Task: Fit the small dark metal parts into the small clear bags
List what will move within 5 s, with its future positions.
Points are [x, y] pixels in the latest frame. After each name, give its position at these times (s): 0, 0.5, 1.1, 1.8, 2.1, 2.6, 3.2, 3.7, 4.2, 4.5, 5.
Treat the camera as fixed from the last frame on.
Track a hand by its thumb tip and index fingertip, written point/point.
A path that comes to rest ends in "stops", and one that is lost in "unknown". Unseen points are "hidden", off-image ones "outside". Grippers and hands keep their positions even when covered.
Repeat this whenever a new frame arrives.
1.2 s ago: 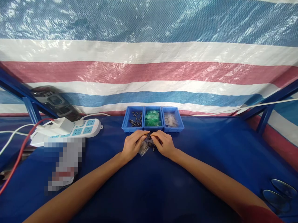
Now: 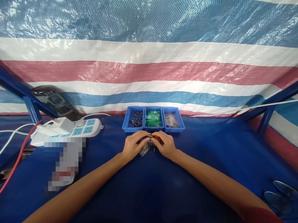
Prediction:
left hand: [149, 139]/[150, 136] [146, 138]/[149, 135] [146, 139]/[149, 136] [148, 138]/[149, 134] [147, 138]/[150, 134] [145, 138]/[148, 135] [147, 136]/[148, 134] [134, 113]/[133, 112] [131, 118]/[133, 117] stops

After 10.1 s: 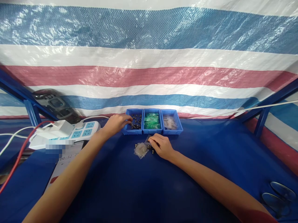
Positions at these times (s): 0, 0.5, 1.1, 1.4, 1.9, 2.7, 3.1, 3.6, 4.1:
small dark metal part: hidden hidden hidden [132, 114] [145, 135] [147, 139] [149, 138] stops
left hand: [131, 122]/[132, 121] [131, 122]/[132, 120] [131, 121]/[133, 119] [131, 117]/[132, 115] [142, 135]/[144, 137] [146, 140]/[147, 142] [146, 140]/[148, 138] [149, 141]/[150, 137] [149, 141]/[149, 138]
right hand: [152, 140]/[148, 142] [152, 140]/[148, 142] [152, 140]/[148, 143] [152, 140]/[148, 142] [147, 149]/[146, 147] [152, 143]/[151, 144] [152, 140]/[148, 139] stops

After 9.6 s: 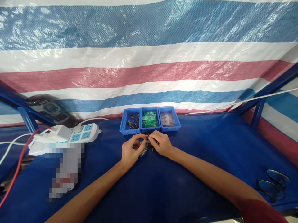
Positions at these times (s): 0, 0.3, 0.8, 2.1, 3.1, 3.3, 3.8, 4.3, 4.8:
left hand: [145, 141]/[145, 137] [146, 140]/[146, 135] [143, 140]/[143, 135] [146, 141]/[146, 138] [146, 140]/[146, 135] [148, 141]/[148, 137] [146, 140]/[147, 138] [147, 141]/[147, 137] [141, 138]/[141, 133]
right hand: [150, 139]/[148, 140] [152, 139]/[148, 137] [149, 142]/[146, 138] [151, 139]/[149, 141] [151, 139]/[149, 138] [151, 139]/[149, 139] [151, 140]/[148, 138] [152, 138]/[149, 139] [158, 133]/[153, 132]

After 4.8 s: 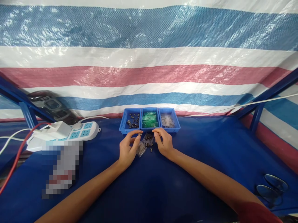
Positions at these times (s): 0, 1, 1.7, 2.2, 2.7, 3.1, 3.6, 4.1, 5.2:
left hand: [140, 137]/[140, 132] [145, 139]/[146, 136] [144, 139]/[144, 132] [143, 138]/[144, 133] [145, 140]/[146, 137] [145, 140]/[146, 137] [144, 139]/[145, 135] [144, 139]/[142, 132] [144, 139]/[141, 133]
right hand: [157, 133]/[153, 132] [155, 134]/[150, 135] [153, 136]/[149, 136] [149, 139]/[146, 136] [150, 138]/[147, 138] [149, 139]/[147, 140] [152, 138]/[149, 137] [151, 140]/[148, 137] [154, 140]/[149, 139]

